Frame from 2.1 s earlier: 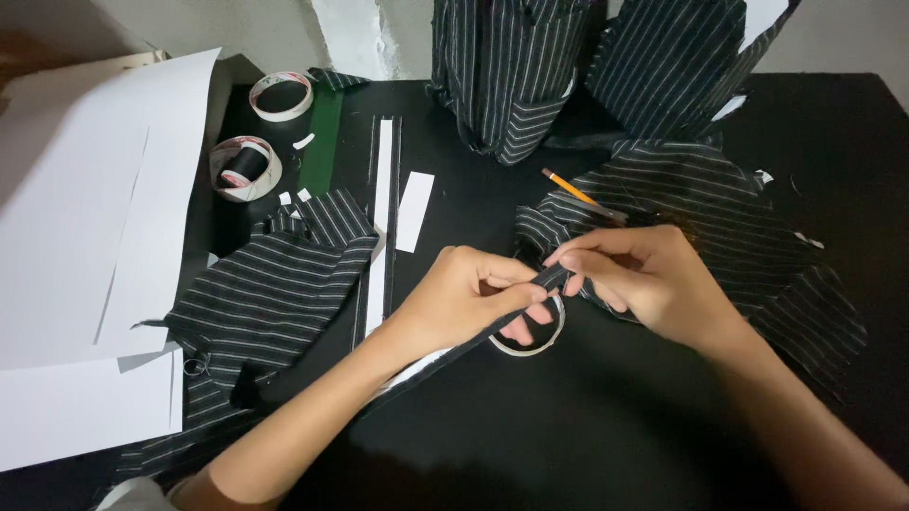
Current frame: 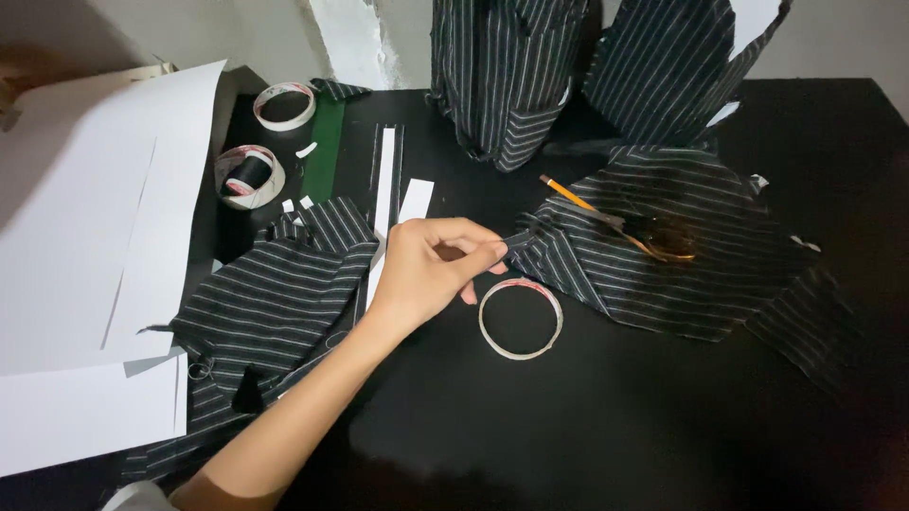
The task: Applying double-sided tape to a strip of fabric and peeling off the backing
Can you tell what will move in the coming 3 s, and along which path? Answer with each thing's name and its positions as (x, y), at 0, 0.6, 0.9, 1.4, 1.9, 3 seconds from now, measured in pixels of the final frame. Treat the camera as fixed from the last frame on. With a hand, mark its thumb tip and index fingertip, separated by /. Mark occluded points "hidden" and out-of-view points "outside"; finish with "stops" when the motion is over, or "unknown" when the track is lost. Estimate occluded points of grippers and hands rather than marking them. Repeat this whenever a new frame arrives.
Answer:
black pinstriped fabric strip with white tape: (315, 369) (339, 355) (337, 357) (340, 354) (360, 321) (326, 373)
left hand: (499, 250)/(507, 250) (517, 258)/(524, 253) (518, 257)/(519, 251) (516, 256)/(520, 250) (518, 262)/(517, 268) (540, 289)/(540, 293)

